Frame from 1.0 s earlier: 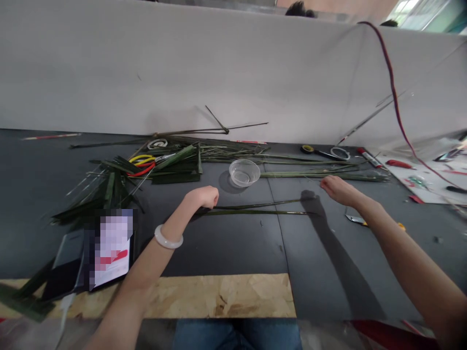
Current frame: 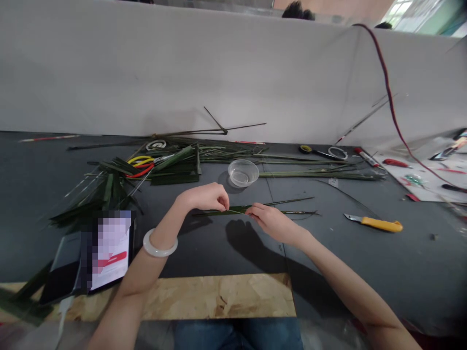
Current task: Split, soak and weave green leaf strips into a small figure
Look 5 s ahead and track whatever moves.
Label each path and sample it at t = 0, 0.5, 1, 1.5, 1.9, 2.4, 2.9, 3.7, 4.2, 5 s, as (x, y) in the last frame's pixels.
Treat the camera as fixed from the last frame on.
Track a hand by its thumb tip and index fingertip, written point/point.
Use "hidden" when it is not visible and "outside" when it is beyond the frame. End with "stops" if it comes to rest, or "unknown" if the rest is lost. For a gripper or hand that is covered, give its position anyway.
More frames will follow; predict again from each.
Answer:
pair of green leaf strips: (239, 209) (242, 208) (243, 209) (243, 209) (242, 210) (239, 194) (231, 177) (232, 160) (232, 162) (222, 165)
thin metal wire: (252, 214) (249, 212) (250, 218) (248, 224) stops
left hand: (223, 209)/(227, 213) (204, 209)/(207, 212) (212, 210)/(218, 215) (211, 224)/(214, 227) (226, 213)/(229, 208) (223, 194)/(229, 197) (216, 175)/(222, 171) (237, 169)/(234, 168) (231, 167)/(224, 173) (222, 171)/(218, 175)
right hand: (252, 215)/(243, 216) (290, 221)/(288, 221) (280, 216)/(276, 216) (266, 210)/(261, 208) (266, 209)/(262, 211) (258, 194)/(250, 195) (249, 182)/(242, 182) (231, 173)/(238, 167) (235, 174)/(242, 172) (225, 190)/(233, 184)

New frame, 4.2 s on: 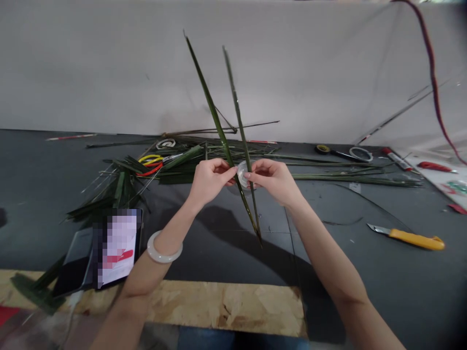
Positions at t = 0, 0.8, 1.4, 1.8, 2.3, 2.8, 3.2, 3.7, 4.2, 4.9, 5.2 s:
pair of green leaf strips: (240, 163) (229, 166) (238, 161) (238, 159) (241, 165) (241, 162) (236, 165) (241, 164) (235, 162) (230, 157) (235, 159)
left hand: (239, 169)/(231, 175) (230, 172)/(225, 177) (242, 174)/(242, 167) (244, 170)/(237, 165) (243, 168)/(229, 168) (245, 171)/(232, 169) (244, 171)/(231, 173) (249, 172)/(244, 172) (241, 166)/(235, 166) (236, 161)/(232, 163) (241, 167)/(234, 166)
right hand: (243, 176)/(252, 174) (232, 193)/(241, 187) (240, 183)/(244, 178) (240, 180)/(245, 176) (241, 177)/(251, 179) (243, 178)/(251, 175) (247, 176)/(254, 181) (254, 174)/(243, 175) (238, 183)/(237, 180) (233, 182)/(237, 185) (233, 182)/(239, 185)

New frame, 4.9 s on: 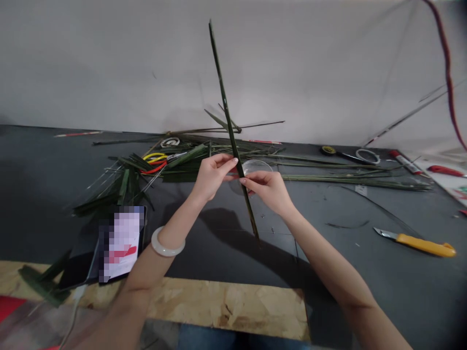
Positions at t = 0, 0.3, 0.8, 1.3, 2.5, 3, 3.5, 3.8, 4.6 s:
left hand: (241, 160)/(237, 162) (247, 166)/(238, 165) (239, 158)/(232, 161) (244, 174)/(243, 163) (241, 167)/(235, 163) (243, 168)/(233, 164) (243, 169)/(229, 167) (243, 167)/(228, 169) (245, 168)/(237, 170)

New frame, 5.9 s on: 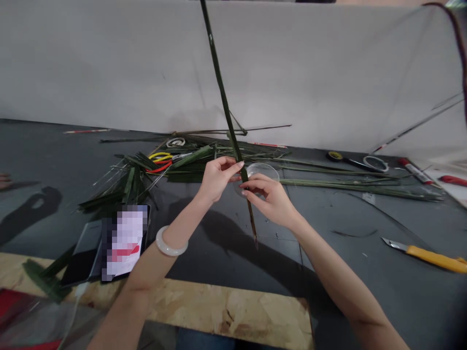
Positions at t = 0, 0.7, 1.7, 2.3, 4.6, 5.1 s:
pair of green leaf strips: (236, 151) (238, 150) (249, 152) (233, 159) (234, 164) (234, 164)
left hand: (249, 163)/(239, 167) (249, 162)/(242, 167) (248, 173)/(243, 178) (228, 166)/(232, 168) (232, 160)/(232, 159) (234, 159)/(233, 159)
right hand: (246, 190)/(239, 191) (244, 190)/(249, 192) (248, 183)/(249, 181) (253, 182)/(245, 180) unknown

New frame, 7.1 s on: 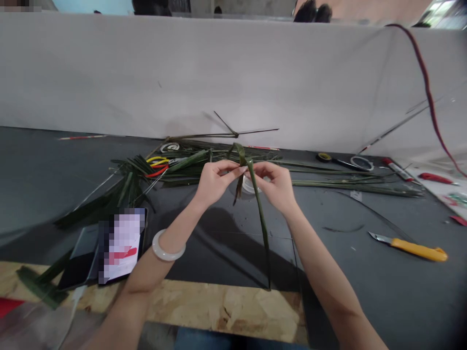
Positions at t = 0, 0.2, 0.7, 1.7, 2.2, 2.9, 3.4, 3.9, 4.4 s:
pair of green leaf strips: (247, 168) (251, 170) (249, 175) (233, 167) (234, 167) (241, 172) (245, 176) stops
thin metal wire: hidden hidden hidden (247, 236) (247, 236) (247, 236) (251, 235) (278, 181) (225, 119)
left hand: (248, 170)/(245, 173) (248, 174)/(246, 178) (241, 172)/(244, 172) (233, 161)/(231, 162) (236, 162)/(232, 161) (241, 166)/(236, 165) (244, 170)/(239, 170) (241, 168)/(238, 167) (246, 173)/(242, 172)
right hand: (248, 172)/(246, 170) (259, 170)/(252, 161) (257, 180)/(246, 181) (256, 235)/(255, 239) (258, 234)/(257, 238) (283, 232)/(278, 231) (286, 237)/(281, 240) (298, 211)/(293, 212) (256, 189)/(255, 190)

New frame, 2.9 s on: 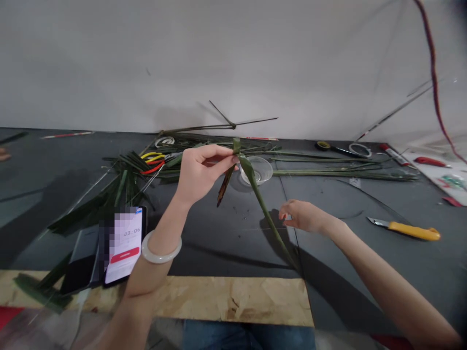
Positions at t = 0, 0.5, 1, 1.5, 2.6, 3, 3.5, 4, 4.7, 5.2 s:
pair of green leaf strips: (244, 164) (248, 168) (246, 166) (248, 166) (263, 166) (264, 166) (266, 163) (267, 163) (268, 164) (263, 168)
thin metal wire: (252, 227) (254, 227) (280, 172) (224, 108) (225, 139) (228, 141) (224, 139) (227, 146) (224, 145) (227, 152)
left hand: (243, 158)/(237, 158) (247, 163)/(241, 162) (243, 161)/(240, 160) (248, 165)/(244, 165) (258, 170)/(254, 169) (261, 170)/(254, 168) (260, 170)/(253, 164) (258, 167)/(253, 169) (256, 172)/(255, 174) (257, 178)/(252, 177)
right hand: (285, 223)/(279, 222) (288, 227)/(283, 231) (300, 201)/(295, 202) (259, 181)/(258, 183) (257, 164)/(251, 162) (258, 162)/(253, 161) (261, 160)/(259, 157) (262, 160)/(261, 158) (265, 158)/(266, 158) (264, 162)/(263, 162)

